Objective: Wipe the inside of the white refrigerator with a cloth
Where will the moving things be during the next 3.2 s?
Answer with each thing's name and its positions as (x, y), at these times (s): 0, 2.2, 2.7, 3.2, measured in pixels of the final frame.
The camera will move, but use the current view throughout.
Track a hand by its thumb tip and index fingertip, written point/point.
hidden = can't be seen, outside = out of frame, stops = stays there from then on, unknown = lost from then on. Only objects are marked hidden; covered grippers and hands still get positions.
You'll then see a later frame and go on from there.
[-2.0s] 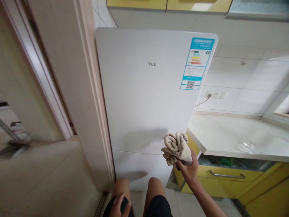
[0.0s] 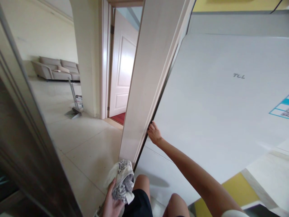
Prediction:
cream and purple patterned cloth: (121, 181) hidden hidden (209, 179)
white upper refrigerator door: (219, 115) hidden hidden outside

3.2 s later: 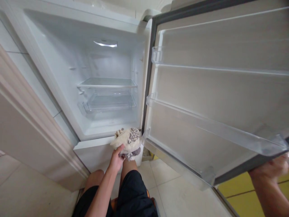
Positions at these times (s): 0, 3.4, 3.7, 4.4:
cream and purple patterned cloth: (128, 142) (159, 137) (159, 145) (198, 169)
left hand: (124, 146)/(123, 141) (158, 136)/(159, 134) (162, 145)/(162, 142) (202, 174)/(204, 173)
right hand: (283, 147)/(272, 158) outside/(274, 142) (288, 151)/(273, 143) (288, 149)/(271, 145)

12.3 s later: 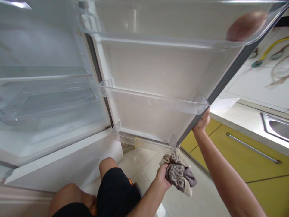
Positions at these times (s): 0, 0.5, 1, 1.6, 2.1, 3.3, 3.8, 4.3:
cream and purple patterned cloth: hidden (140, 166) (124, 167) (117, 167) (140, 159) (158, 114) (109, 108) (34, 101)
white upper refrigerator door: (160, 72) (156, 69) (140, 67) (140, 67) (140, 67) (174, 80) hidden hidden
right hand: (210, 107)/(202, 113) (208, 108)/(202, 110) (194, 131)/(194, 133) (128, 184)/(126, 159) (138, 166)/(150, 141) (155, 112)/(156, 110) (110, 109)/(113, 109) (57, 113)/(28, 95)

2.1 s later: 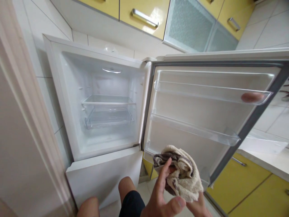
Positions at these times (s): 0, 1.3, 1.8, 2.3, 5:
cream and purple patterned cloth: (180, 173) (190, 139) (151, 128) (130, 118) (204, 124)
white upper refrigerator door: (203, 115) (203, 114) hidden hidden (197, 120)
left hand: (182, 198)/(171, 161) (164, 163)/(170, 165) unknown
right hand: (174, 183)/(185, 161) (187, 137)/(188, 136) (153, 128)/(152, 129) (136, 126)/(130, 115) (207, 126)/(201, 124)

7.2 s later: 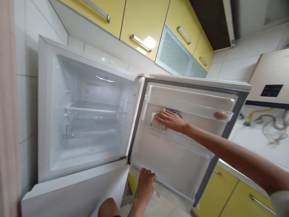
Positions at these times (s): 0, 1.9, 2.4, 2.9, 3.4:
cream and purple patterned cloth: (162, 120) (205, 136) (222, 145) (266, 167) (191, 152)
white upper refrigerator door: (181, 134) (181, 137) (182, 136) (183, 136) (194, 137)
left hand: (150, 179)/(155, 182) (147, 179)/(154, 182) (146, 181)/(154, 179) (148, 182)/(155, 179) (162, 193)/(163, 172)
right hand: (162, 121)/(155, 119) (212, 134)/(199, 125) unknown

